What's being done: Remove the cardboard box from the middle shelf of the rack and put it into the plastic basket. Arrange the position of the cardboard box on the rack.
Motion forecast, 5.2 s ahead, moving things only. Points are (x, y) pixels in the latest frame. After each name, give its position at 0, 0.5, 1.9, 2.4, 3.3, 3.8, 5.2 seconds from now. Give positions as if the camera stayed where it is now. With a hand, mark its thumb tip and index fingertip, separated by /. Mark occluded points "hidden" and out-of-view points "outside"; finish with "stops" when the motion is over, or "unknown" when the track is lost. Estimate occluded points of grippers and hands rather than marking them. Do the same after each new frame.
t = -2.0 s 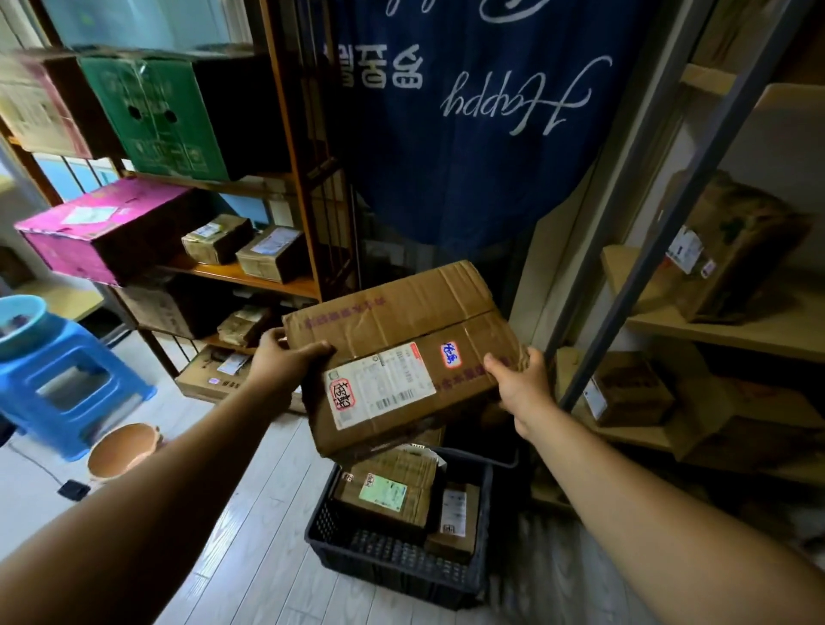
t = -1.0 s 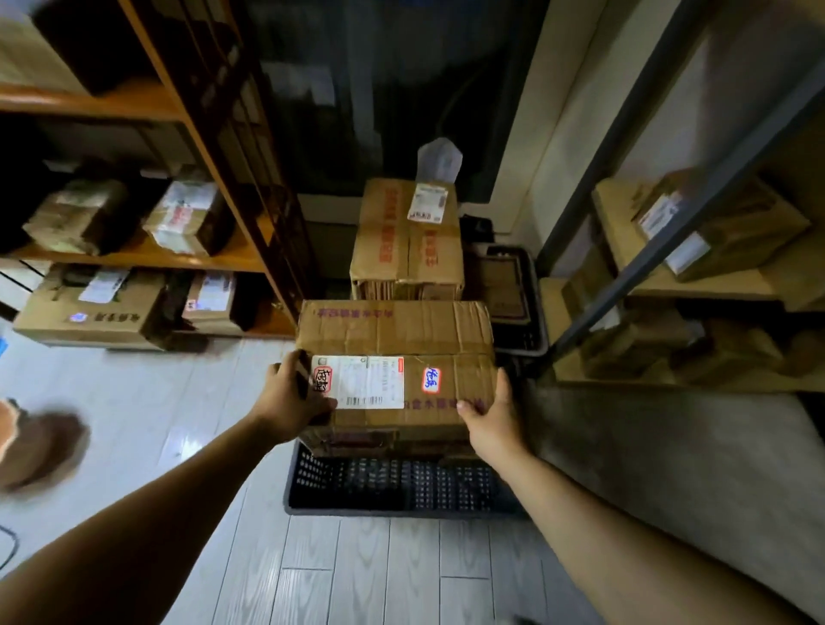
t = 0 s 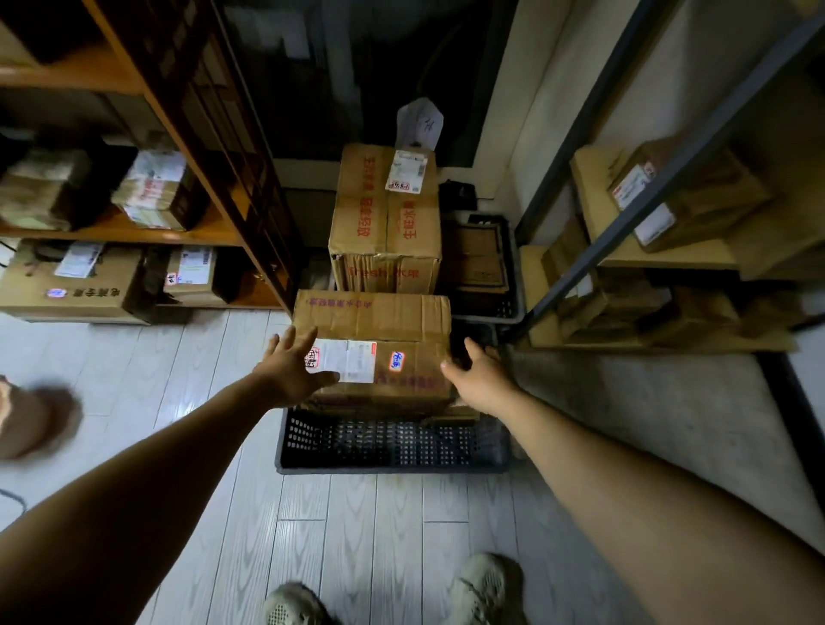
left hand: (339, 370)/(310, 320) (524, 276)/(482, 180) unknown
right hand: (437, 358)/(466, 331) (738, 322)/(723, 308) unknown

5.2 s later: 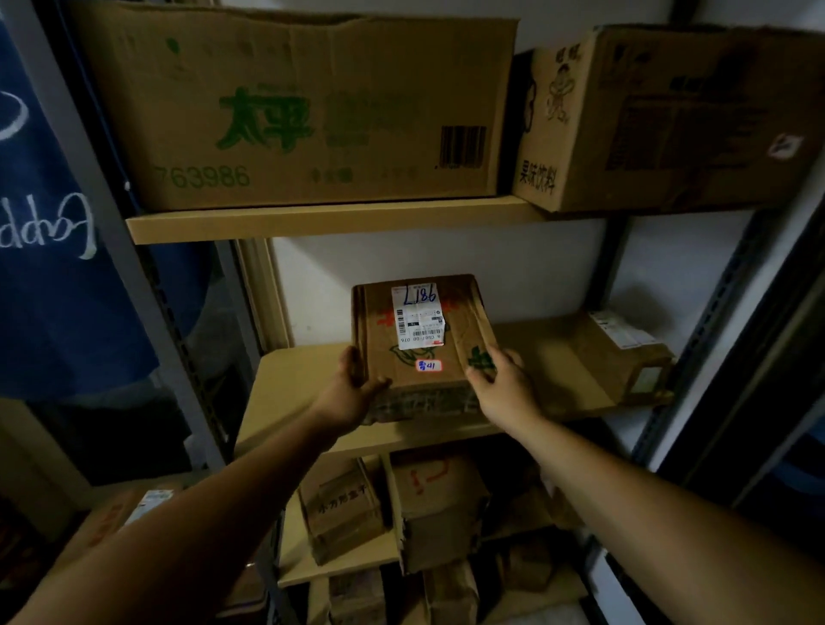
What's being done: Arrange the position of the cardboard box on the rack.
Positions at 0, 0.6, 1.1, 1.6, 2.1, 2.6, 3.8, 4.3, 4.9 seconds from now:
worn box with green print and 9817 label: (423, 345) (517, 360) (533, 355) (513, 359) stops
small square box with black characters: (342, 505) (342, 505) (342, 505) (342, 505) (342, 498) (344, 481) (335, 483) (337, 494) (343, 479)
left hand: (385, 375)/(366, 343) (506, 369)/(493, 355) (437, 380)/(407, 358) (301, 498)/(288, 465) (327, 540)/(311, 508) (324, 523)/(326, 522) (313, 542)/(300, 517) (305, 540)/(306, 528) (304, 546)/(300, 518)
right hand: (467, 363)/(487, 341) (565, 363)/(573, 351) (513, 370)/(519, 346) (387, 477)/(397, 453) (350, 544)/(357, 511) (354, 515)/(368, 490) (342, 527)/(369, 486) (357, 527)/(371, 498) (357, 522)/(393, 490)

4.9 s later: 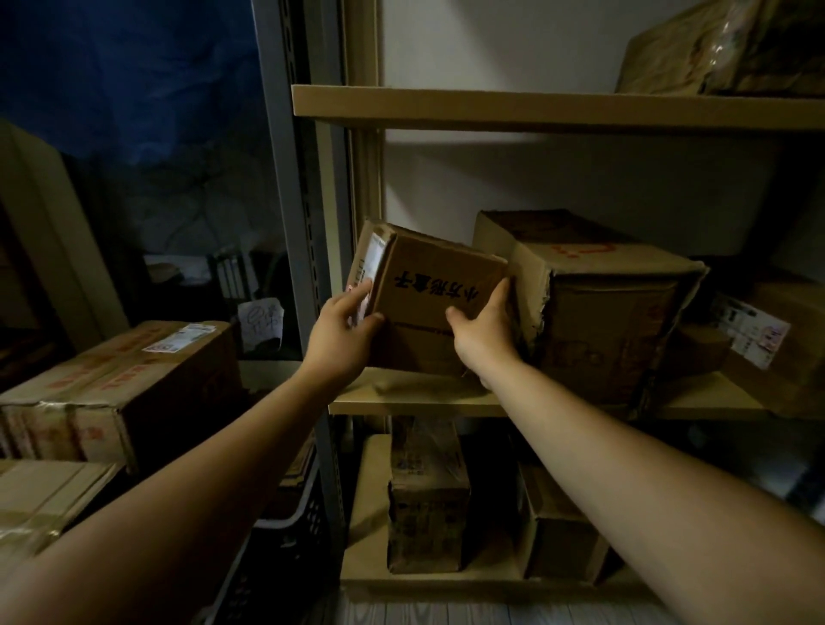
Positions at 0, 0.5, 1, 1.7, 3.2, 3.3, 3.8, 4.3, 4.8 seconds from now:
small square box with black characters: (425, 300) (425, 311) (412, 302) (421, 287) (402, 313) stops
large cardboard box with red markings: (590, 307) (590, 307) (590, 307) (590, 307) (575, 308) (577, 301) (578, 303) (598, 306) (636, 304)
left hand: (373, 306)/(371, 273) (389, 307)/(366, 300) (386, 323)/(371, 295) (380, 315)/(370, 290) (566, 255)/(522, 239) (565, 259)/(530, 247) (573, 280)/(548, 260) (573, 284)/(561, 265) (569, 285)/(551, 264)
right hand: (455, 304)/(513, 274) (419, 311)/(476, 271) (433, 297)/(442, 292) (443, 319)/(457, 282) (613, 254)/(624, 253) (615, 255)/(627, 255) (627, 273)/(644, 264) (664, 277)/(682, 263) (686, 262)/(716, 222)

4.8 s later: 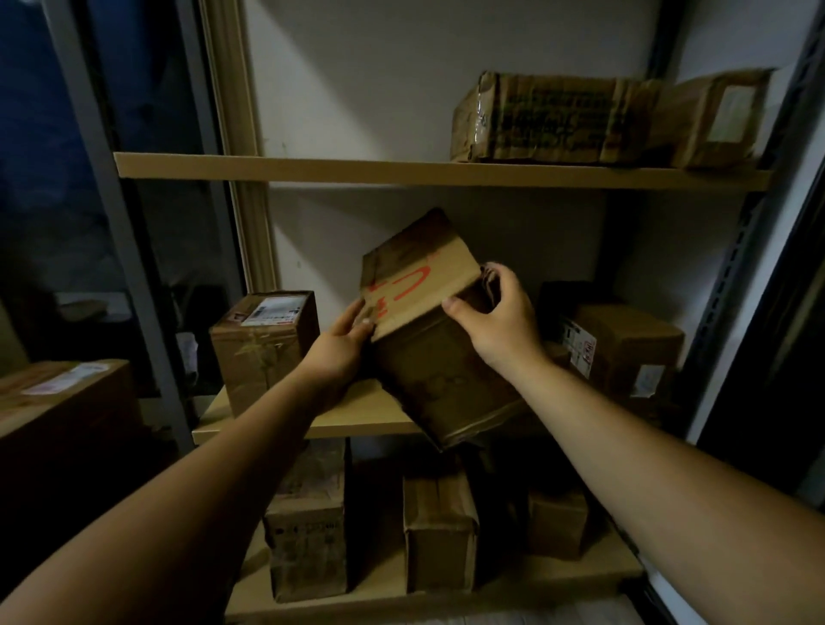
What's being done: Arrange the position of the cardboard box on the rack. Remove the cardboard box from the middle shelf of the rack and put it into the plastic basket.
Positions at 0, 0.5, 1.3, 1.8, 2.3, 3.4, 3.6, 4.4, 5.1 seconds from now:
large cardboard box with red markings: (436, 329) (420, 333) (414, 351) (421, 352) (415, 347) (386, 345) stops
small flat cardboard box with black logo: (542, 359) (542, 359) (542, 359) (542, 359) (542, 359) (542, 359) (528, 353) (521, 361) (553, 338)
left hand: (369, 316)/(368, 298) (402, 270)/(388, 284) (359, 358)/(345, 334) (355, 431)/(335, 385) (356, 349)/(347, 322) (543, 387)/(542, 343) (543, 373)/(532, 337) (508, 378)/(491, 363) (540, 392)/(509, 356)
right hand: (448, 294)/(483, 261) (426, 334)/(436, 286) (457, 356)/(477, 343) (467, 429)/(511, 379) (463, 338)/(498, 310) (554, 375)/(573, 349) (561, 371)/(575, 342) (556, 371)/(568, 352) (585, 396)/(626, 351)

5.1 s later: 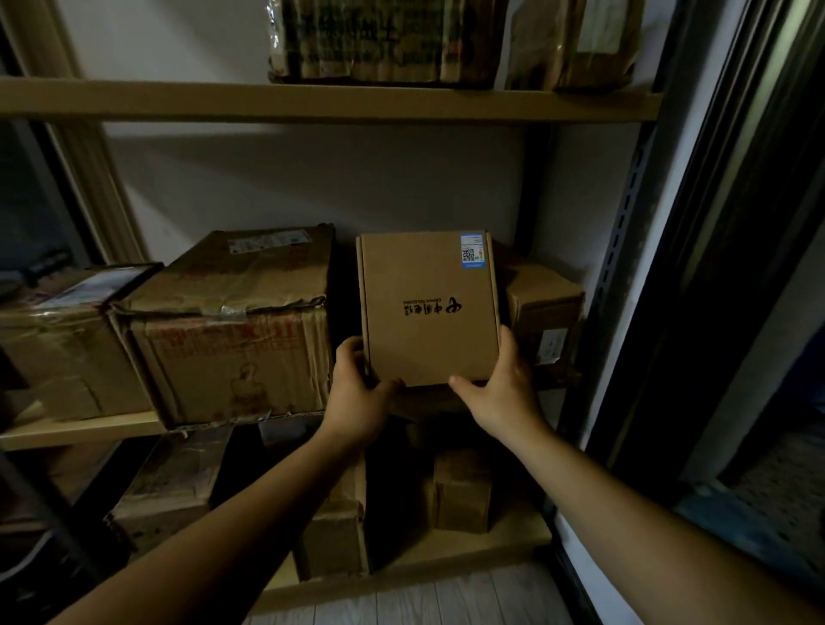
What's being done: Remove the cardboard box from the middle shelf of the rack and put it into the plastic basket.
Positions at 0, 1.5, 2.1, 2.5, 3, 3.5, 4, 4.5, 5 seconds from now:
small flat cardboard box with black logo: (428, 308) (429, 301) (422, 355) (415, 338) (400, 322) stops
oblong taped box with red-and-white label: (539, 309) (539, 309) (539, 309) (539, 309) (507, 309) (527, 297) (500, 271) (491, 264) (495, 278)
left hand: (397, 373)/(367, 332) (396, 343)/(372, 299) (400, 392)/(399, 346) (407, 387)/(400, 330) (524, 342)/(496, 292) (520, 338)/(501, 288) (478, 300)/(449, 283) (476, 354)/(438, 304) (476, 365)/(437, 313)
right hand: (450, 374)/(502, 320) (455, 337)/(487, 282) (442, 377)/(451, 351) (445, 373)/(438, 331) (527, 310)/(549, 267) (550, 306)/(565, 282) (564, 283)/(577, 297) (535, 357)/(556, 323) (529, 353)/(545, 327)

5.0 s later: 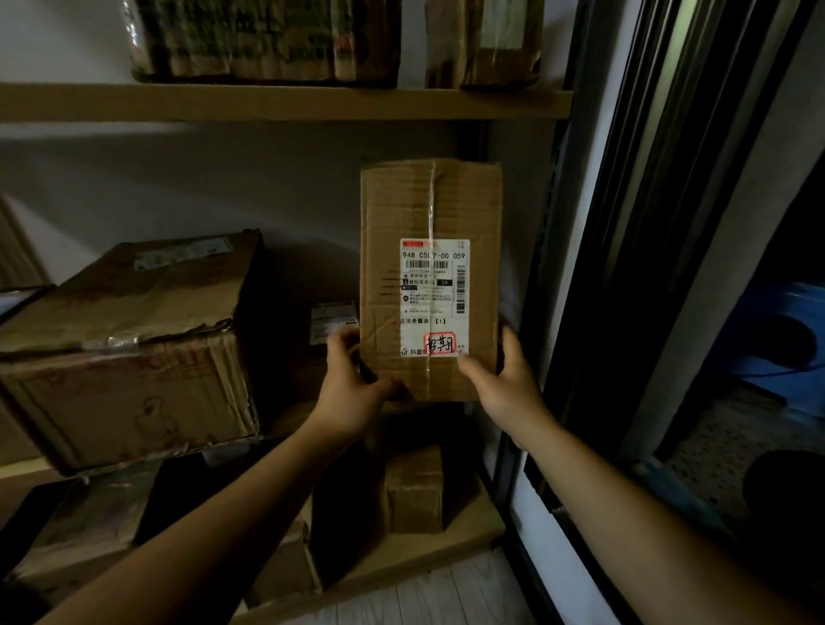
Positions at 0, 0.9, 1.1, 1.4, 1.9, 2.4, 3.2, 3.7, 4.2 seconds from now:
oblong taped box with red-and-white label: (431, 280) outside hidden hidden hidden hidden hidden hidden hidden
left hand: (405, 376)/(362, 324) (312, 317)/(305, 240) (14, 286)/(131, 174) unknown
right hand: (459, 358)/(476, 330) (445, 306)/(482, 286) (382, 247)/(456, 238) unknown

